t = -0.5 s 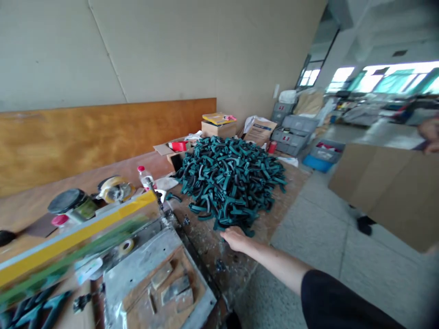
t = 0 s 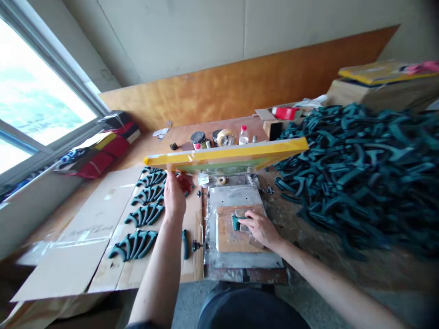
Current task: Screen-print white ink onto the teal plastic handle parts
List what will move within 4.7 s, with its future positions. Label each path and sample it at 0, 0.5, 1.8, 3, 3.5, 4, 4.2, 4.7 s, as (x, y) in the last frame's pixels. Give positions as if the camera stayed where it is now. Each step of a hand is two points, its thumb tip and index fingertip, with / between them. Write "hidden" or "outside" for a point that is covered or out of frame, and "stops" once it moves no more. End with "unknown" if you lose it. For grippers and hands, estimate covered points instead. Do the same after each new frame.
screen printing frame with green mesh: (226, 162) (239, 227) (242, 217) (258, 151) (254, 155) (239, 227) stops
small block squeegee: hidden (217, 186) (217, 186) (217, 186) (217, 186) (217, 186) (221, 217) (233, 232)
teal plastic handle: (239, 221) hidden hidden hidden hidden (177, 245) stops
teal plastic handle: hidden hidden hidden (282, 190) (241, 221) hidden hidden hidden
left hand: (169, 171)/(184, 177) (199, 228)/(196, 219) (184, 207)/(192, 206) unknown
right hand: (248, 223)/(239, 223) (254, 194)/(251, 186) (251, 176)/(250, 168) (281, 197)/(278, 188) (240, 221)/(250, 221) (238, 194)/(237, 181) (244, 216)/(241, 220) (246, 227)/(240, 229)

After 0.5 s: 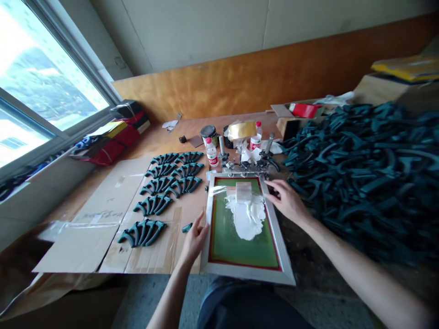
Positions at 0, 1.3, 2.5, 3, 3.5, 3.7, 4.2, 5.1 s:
screen printing frame with green mesh: (246, 226) (250, 217) (272, 150) (269, 153) (246, 226) (245, 225) (244, 226) (249, 158)
small block squeegee: (244, 191) (244, 191) (244, 191) (244, 191) (244, 191) (239, 218) (250, 235) hidden
teal plastic handle: hidden hidden (295, 192) (250, 221) hidden hidden hidden (247, 216)
left hand: (207, 224)/(203, 214) (195, 202)/(202, 202) unknown
right hand: (267, 194)/(263, 186) (265, 176)/(265, 167) (293, 200)/(290, 190) (249, 221)/(259, 222) (249, 193)/(250, 179) (255, 216)/(251, 220) (256, 228)/(250, 229) (255, 220)/(257, 224)

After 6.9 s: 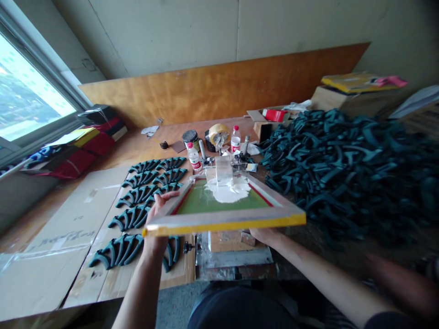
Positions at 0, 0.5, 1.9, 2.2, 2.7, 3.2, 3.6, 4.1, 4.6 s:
screen printing frame with green mesh: (226, 204) (228, 224) (232, 152) (224, 159) (224, 159) (224, 159) (238, 153) (229, 226) (236, 201)
small block squeegee: (224, 170) (227, 196) hidden hidden hidden hidden hidden (227, 191) (227, 191)
teal plastic handle: hidden hidden (234, 218) (225, 219) (146, 278) (149, 265) stops
teal plastic handle: hidden hidden hidden hidden (271, 184) (274, 191) (232, 219) hidden hidden
right hand: (245, 217)/(240, 212) (230, 201)/(227, 198) (243, 217)/(248, 216) (233, 224)/(234, 227) (275, 188)/(272, 187) (272, 193)/(272, 186) (240, 222)/(229, 219) (253, 185)/(249, 182) unknown

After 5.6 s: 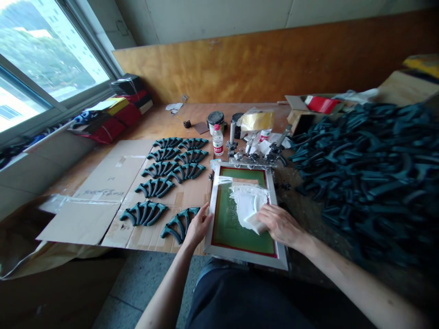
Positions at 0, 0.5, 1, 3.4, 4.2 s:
screen printing frame with green mesh: (246, 214) (245, 214) (272, 180) (261, 143) (261, 143)
small block squeegee: (256, 222) (261, 217) (261, 154) stops
teal plastic handle: (195, 212) (195, 212) (195, 212) (196, 210) (199, 188)
teal plastic handle: (187, 218) (187, 218) hidden (188, 210) (193, 187)
teal plastic handle: (180, 224) (180, 224) hidden (179, 212) (186, 188)
teal plastic handle: (172, 233) (172, 233) hidden (170, 218) (179, 189)
teal plastic handle: hidden hidden (257, 212) (161, 226) (170, 193)
left hand: (212, 215)/(209, 205) (213, 213)/(209, 205) (194, 168)/(208, 171) (195, 220)/(187, 212) (195, 199)/(192, 193)
right hand: (267, 218)/(260, 222) (260, 215)/(253, 213) (284, 187)/(285, 187) unknown

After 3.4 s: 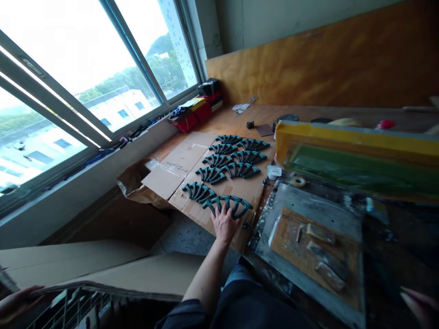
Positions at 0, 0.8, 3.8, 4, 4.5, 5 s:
screen printing frame with green mesh: (357, 160) (357, 160) (324, 246) (371, 211) outside outside
teal plastic handle: (242, 208) (251, 189) (257, 191) stops
teal plastic handle: (235, 205) (245, 185) (248, 188) stops
teal plastic handle: (226, 203) (239, 183) stops
teal plastic handle: (218, 204) (232, 182) (235, 185) stops
teal plastic handle: (209, 207) (224, 183) (228, 186) stops
teal plastic handle: hidden hidden hidden (338, 245) (297, 239) (243, 213)
left hand: (239, 217)/(233, 206) (244, 196)/(242, 191) (263, 201)/(263, 204) (264, 165)/(273, 170) (298, 237)/(298, 248) (241, 214)/(234, 220)

